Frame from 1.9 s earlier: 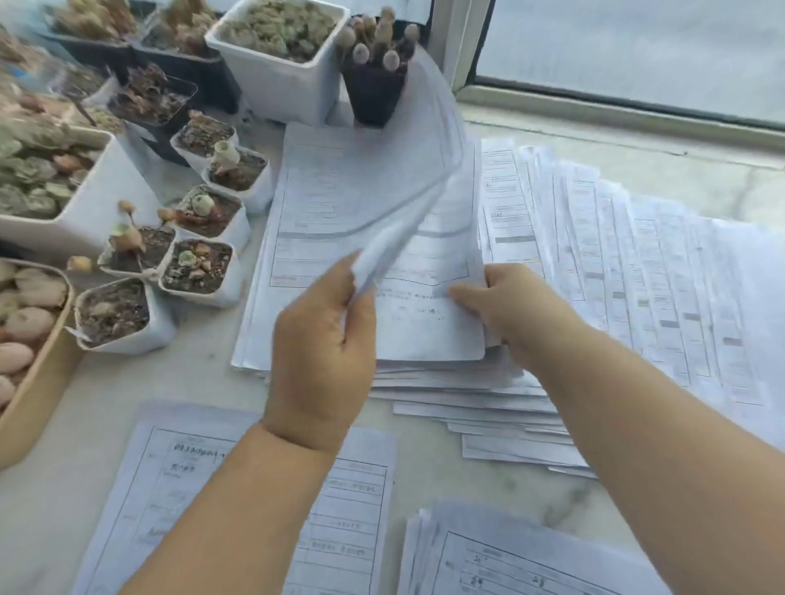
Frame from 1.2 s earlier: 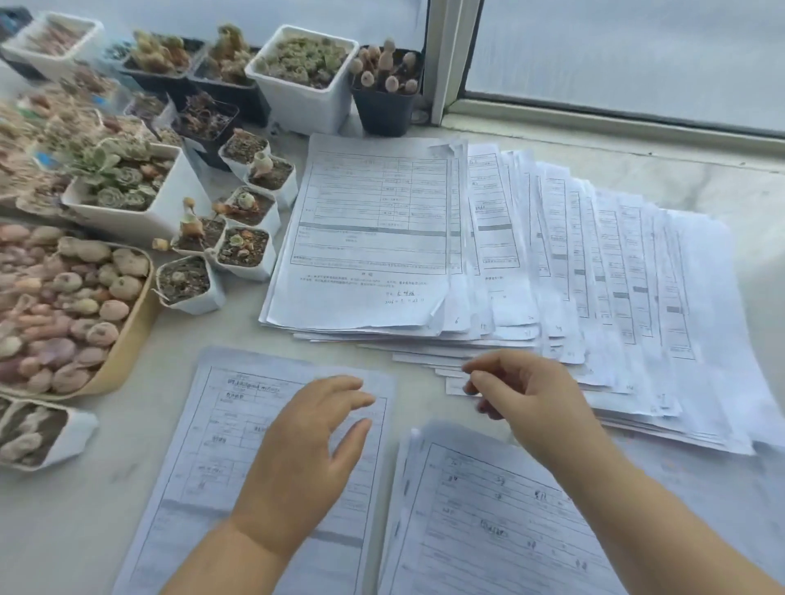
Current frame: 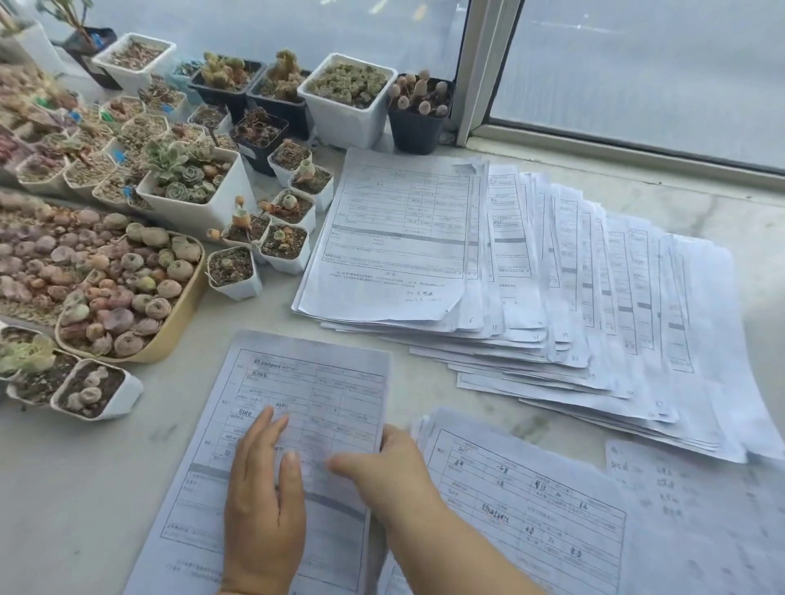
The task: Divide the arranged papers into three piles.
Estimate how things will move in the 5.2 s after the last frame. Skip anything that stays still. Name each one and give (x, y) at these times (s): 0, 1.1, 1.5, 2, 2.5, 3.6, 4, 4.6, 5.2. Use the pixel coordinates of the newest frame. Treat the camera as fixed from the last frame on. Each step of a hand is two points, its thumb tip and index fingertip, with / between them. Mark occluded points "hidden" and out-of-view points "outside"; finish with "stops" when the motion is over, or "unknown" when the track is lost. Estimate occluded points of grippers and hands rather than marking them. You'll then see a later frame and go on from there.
fanned stack of printed forms: (448, 252) (441, 249) (411, 250) (412, 244) (405, 242) (353, 186) (385, 191) (408, 220) (464, 271)
thin set of filled-in forms: (282, 472) (588, 246) (505, 205) (508, 209) (510, 212) (601, 223) (448, 255) (442, 281) hidden
left hand: (293, 451)/(287, 414) (409, 295)/(430, 266) (439, 329)/(433, 311) (427, 306)/(406, 312) (416, 281)/(414, 290) (337, 255)/(343, 254) (371, 253)/(380, 220) (380, 282)/(407, 239) (437, 332)/(435, 300)
right hand: (321, 463)/(332, 437) (563, 273)/(550, 264) (517, 265)/(508, 263) (503, 269)/(505, 270) (498, 269)/(498, 263) (627, 240)/(620, 236) (454, 234)/(457, 236) (459, 243)/(482, 256) (553, 301)/(545, 297)

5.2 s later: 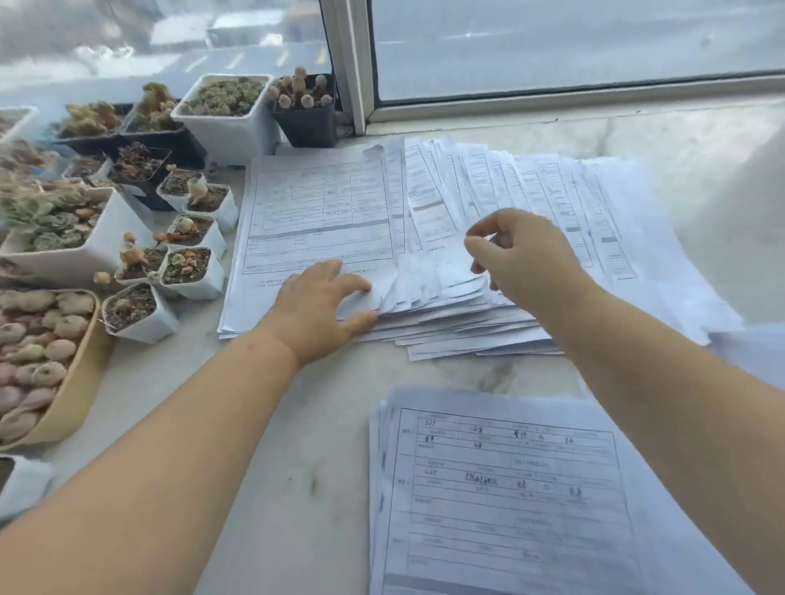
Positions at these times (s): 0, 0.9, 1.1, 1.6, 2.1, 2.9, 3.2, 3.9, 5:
fanned stack of printed forms: (380, 239) (401, 256) stops
bundle of printed forms: (503, 515) (503, 515) (503, 515) (478, 533) (482, 519) (483, 516) (479, 505) (480, 506) (486, 510)
left hand: (375, 312)/(368, 282) outside outside outside outside outside outside outside outside
right hand: (472, 238)/(465, 238) outside outside outside outside outside outside outside outside

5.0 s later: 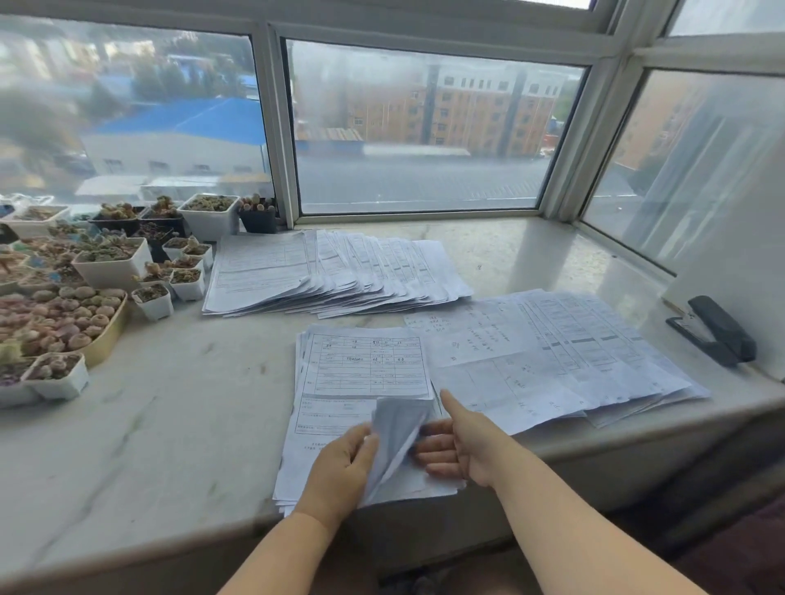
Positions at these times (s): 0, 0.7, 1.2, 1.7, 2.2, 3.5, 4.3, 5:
fanned stack of printed forms: (315, 272) (315, 272) (315, 272) (315, 272) (300, 258) (291, 255) (294, 259) (292, 253)
bundle of printed forms: (364, 399) (457, 252) (396, 212) (371, 229) (370, 232) (365, 235) stops
left hand: (380, 432)/(392, 435) (329, 331)/(331, 310) (336, 281)/(333, 276) (341, 299)/(329, 286) (325, 289)/(328, 273) (307, 276)/(304, 276) (329, 291)/(323, 293) (309, 275)/(316, 269)
right hand: (435, 390)/(421, 434) (472, 297)/(460, 284) (396, 250)/(392, 247) (369, 260)/(359, 261) (376, 264)/(365, 259) stops

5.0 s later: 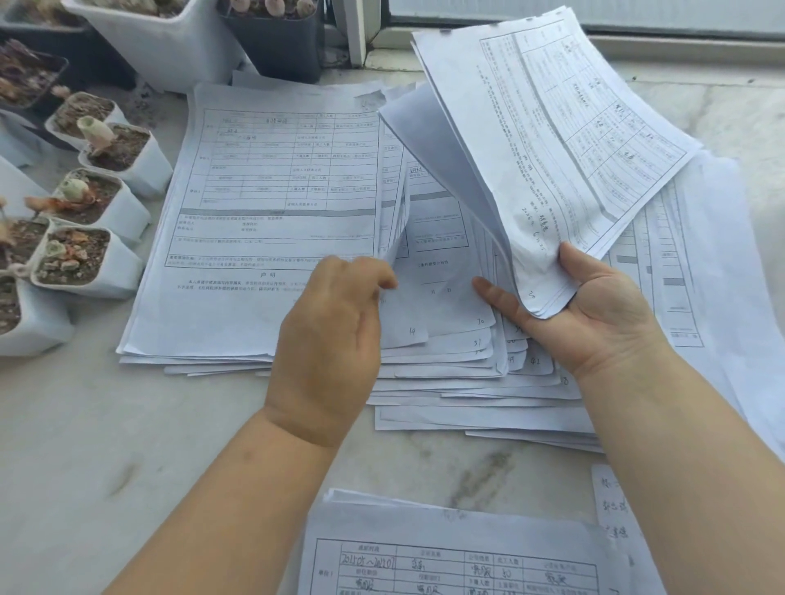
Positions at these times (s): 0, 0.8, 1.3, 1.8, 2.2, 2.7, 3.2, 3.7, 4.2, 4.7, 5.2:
fanned stack of printed forms: (325, 233) (323, 228) (210, 182) (215, 135) (311, 217) (378, 244) (401, 308) stops
bundle of printed forms: (546, 153) (549, 155) (557, 114) (369, 216) (432, 240) hidden hidden hidden hidden hidden hidden
bundle of filled-in forms: (460, 552) (460, 552) (460, 552) (460, 552) (460, 552) (460, 552) (460, 552) (460, 552) outside outside outside
left hand: (369, 294)/(390, 283) (401, 326)/(418, 264) (208, 288)/(225, 305) (165, 250)/(182, 270) (257, 355)/(301, 285) (348, 376)/(337, 298) outside outside outside outside outside
right hand: (555, 238)/(538, 214) (555, 241)/(536, 218) (572, 226)/(540, 201) (476, 257)/(452, 258) (418, 281)/(401, 272) (514, 285)/(487, 274) outside outside outside outside outside

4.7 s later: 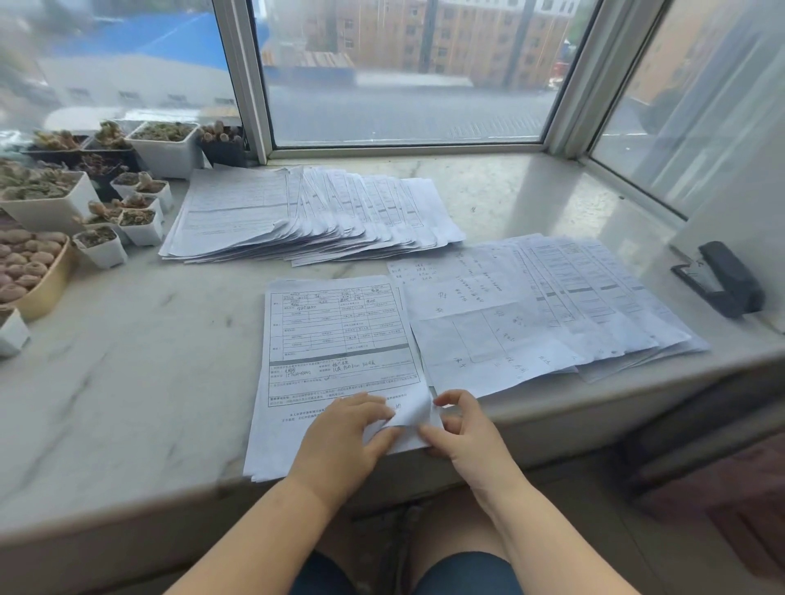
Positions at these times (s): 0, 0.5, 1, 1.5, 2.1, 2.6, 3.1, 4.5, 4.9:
bundle of filled-in forms: (341, 366) (339, 364) (343, 363) (345, 363) (344, 363) (346, 364) (346, 363) (471, 245) (524, 146)
left hand: (401, 422)/(398, 410) (370, 420)/(371, 364) (386, 429)/(393, 419) (405, 449)/(400, 427) (366, 418)/(379, 368) (404, 446)/(397, 420) (372, 415)/(378, 371) (316, 320)/(323, 296) (350, 252)/(355, 240)
right hand: (416, 429)/(428, 406) (422, 427)/(421, 425) (429, 434)/(413, 419) (425, 429)/(416, 403) (433, 433)/(425, 404) (415, 415)/(417, 397) (419, 422)/(415, 392) (458, 294)/(461, 287) (458, 194)/(463, 182)

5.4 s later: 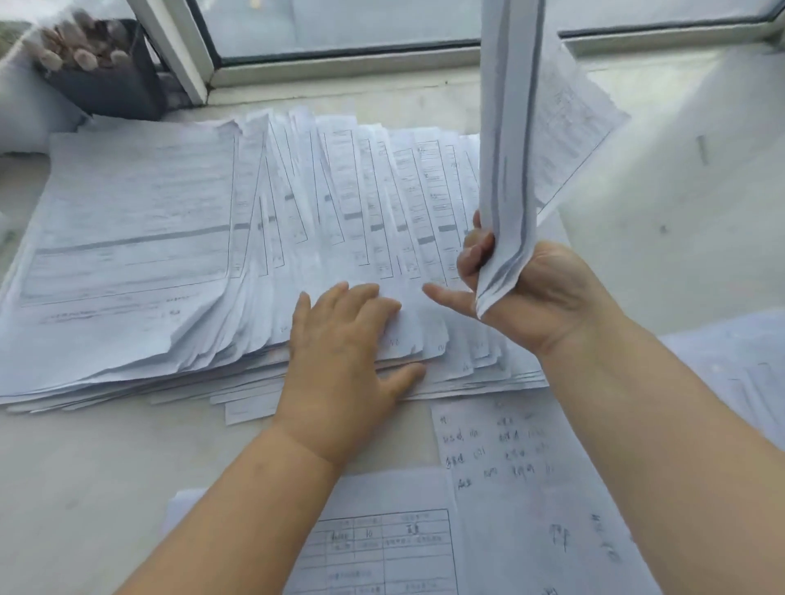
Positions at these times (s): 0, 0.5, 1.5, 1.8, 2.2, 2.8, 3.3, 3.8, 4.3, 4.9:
fanned stack of printed forms: (258, 264) (261, 250) (265, 247) (160, 181) (256, 253) (256, 250) (258, 248) (261, 250) stops
bundle of filled-in forms: (527, 141) (486, 130) (505, 54) (407, 162) (405, 252) (395, 248) (394, 248) (388, 252) (386, 284) (383, 280)
left hand: (420, 367)/(399, 310) (392, 328)/(388, 329) (227, 298)/(229, 267) (78, 251)/(104, 258) (313, 369)/(345, 302) (353, 345)/(361, 316) (344, 309)/(345, 309) (338, 290)/(338, 309) (333, 314)/(340, 270) (338, 309)/(318, 347)
right hand: (486, 238)/(476, 213) (456, 243)/(451, 225) (482, 195)/(482, 176) (500, 240)/(483, 239) (384, 281)/(388, 265) (403, 328)/(394, 327) (402, 324)/(400, 325) (394, 318)/(387, 317) (406, 294)/(382, 272) (404, 289)/(402, 286)

